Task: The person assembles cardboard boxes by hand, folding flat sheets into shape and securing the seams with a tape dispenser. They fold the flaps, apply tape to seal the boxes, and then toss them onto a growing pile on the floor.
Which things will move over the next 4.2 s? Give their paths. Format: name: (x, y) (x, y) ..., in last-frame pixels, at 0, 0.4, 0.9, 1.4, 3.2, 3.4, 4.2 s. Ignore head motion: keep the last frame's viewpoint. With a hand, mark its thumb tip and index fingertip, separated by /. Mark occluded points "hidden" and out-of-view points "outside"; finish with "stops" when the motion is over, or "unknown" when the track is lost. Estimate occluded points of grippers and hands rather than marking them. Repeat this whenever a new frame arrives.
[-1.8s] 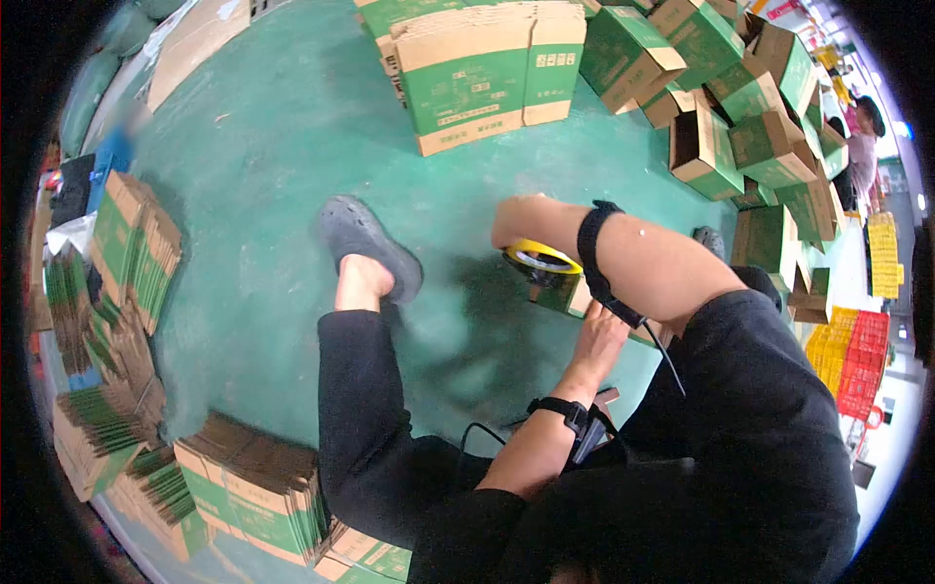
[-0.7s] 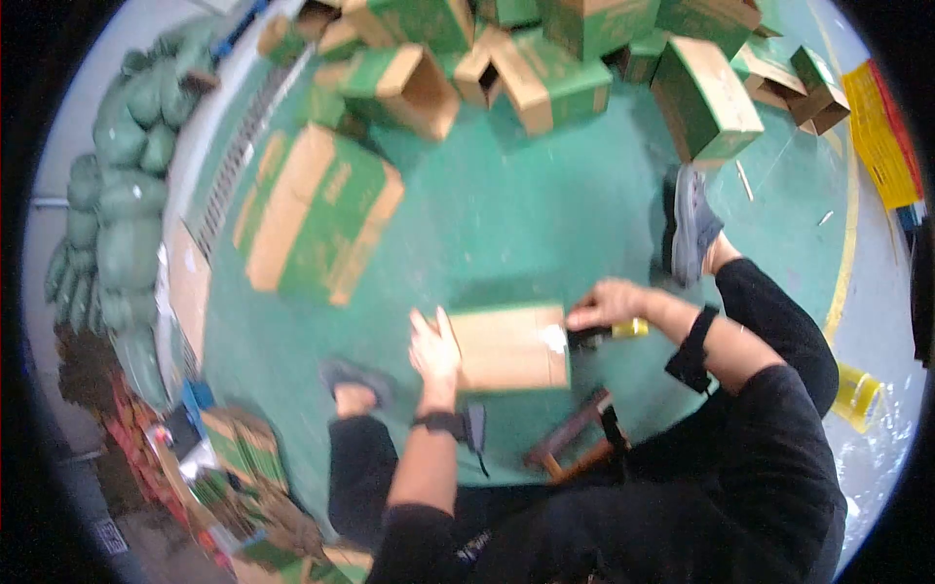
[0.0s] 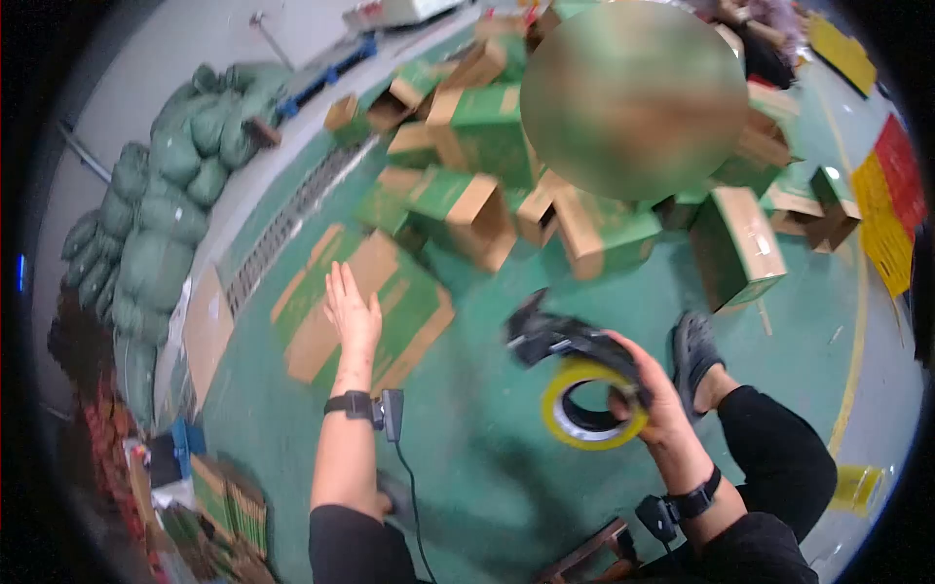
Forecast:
black tape dispenser with yellow tape roll: (581, 372) (499, 397) (529, 418) (542, 384) (517, 424) (517, 480) (517, 445)
green and brown cardboard box: (373, 318) (375, 326) (497, 459) (489, 440) (524, 475) (527, 471) (530, 459)
left hand: (371, 297)/(343, 264) (351, 348)/(327, 320) (461, 475)/(471, 467) (412, 454)/(399, 446) (468, 462)/(447, 450) (473, 462)/(457, 457) (536, 518)/(517, 484)
right hand: (646, 360)/(607, 338) (534, 410)/(513, 405) (540, 480)/(559, 446) (537, 447)/(567, 407) (534, 476)/(525, 454) (524, 477)/(514, 461) (530, 468)/(517, 447)

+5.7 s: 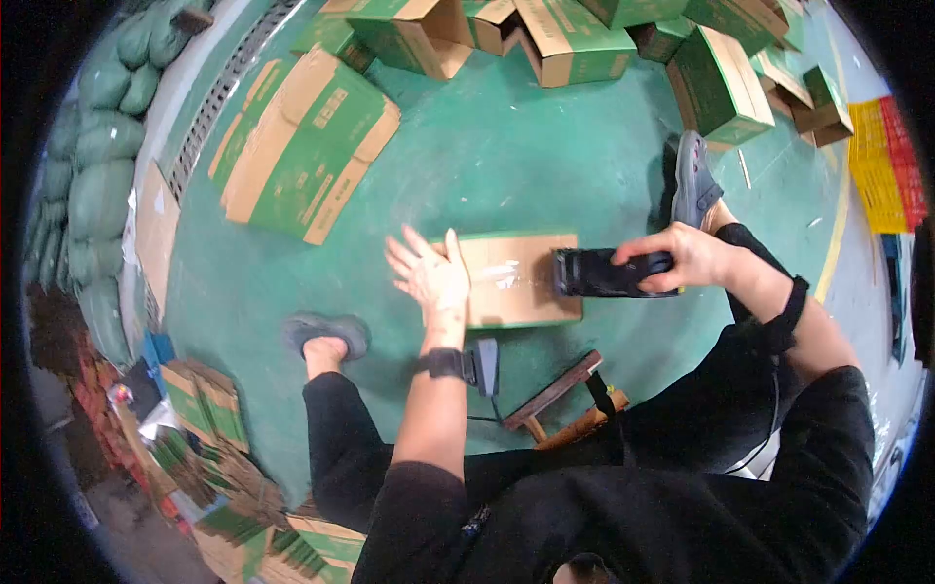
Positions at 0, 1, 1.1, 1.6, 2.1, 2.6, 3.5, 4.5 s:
black tape dispenser with yellow tape roll: (614, 272) outside (651, 1) (561, 160) (530, 188) (613, 161) (549, 171) (433, 208)
green and brown cardboard box: (314, 149) (314, 149) (314, 149) (314, 149) (315, 144) (387, 197) (442, 242) (467, 287)
right hand: (651, 287)/(628, 261) outside (736, 28)/outside (604, 165)/(574, 165) (574, 212)/(539, 205) (596, 246)/(586, 220) (547, 248)/(571, 213) (468, 248)/(469, 225)

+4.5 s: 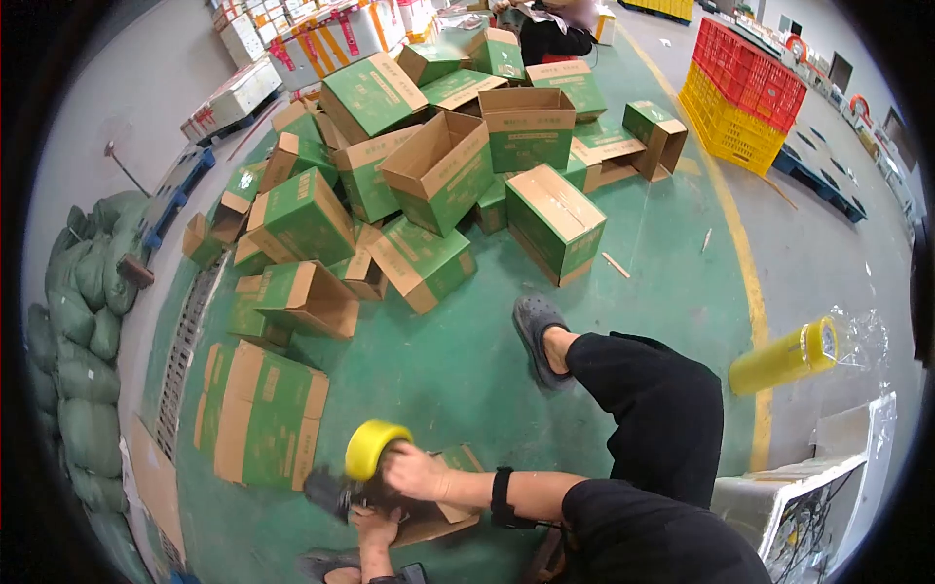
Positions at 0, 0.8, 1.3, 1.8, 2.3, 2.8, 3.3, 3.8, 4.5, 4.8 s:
black tape dispenser with yellow tape roll: (358, 467) (394, 453) (391, 470) (386, 445) (445, 394) (377, 470) (338, 461) (320, 542) (439, 493) (514, 450)
green and brown cardboard box: (431, 499) (415, 514) (420, 507) (415, 506) (418, 498) (411, 503) (417, 492) (421, 492) (419, 500) (428, 494)
left hand: (397, 510)/(372, 499) (423, 526)/(398, 514) (372, 501)/(344, 496) (386, 507)/(370, 516) (380, 506)/(355, 509) (386, 509)/(353, 508) (445, 526)/(407, 506) (427, 526)/(408, 507) (442, 530)/(422, 520) (373, 484)/(346, 486)
right hand: (394, 484)/(386, 470) (409, 487)/(401, 463) (415, 484)/(397, 474) (405, 483)/(397, 472) (430, 436)/(439, 422) (406, 479)/(401, 468) (387, 483)/(355, 461) (305, 548)/(306, 533) (463, 498)/(447, 486) (534, 452)/(516, 445)

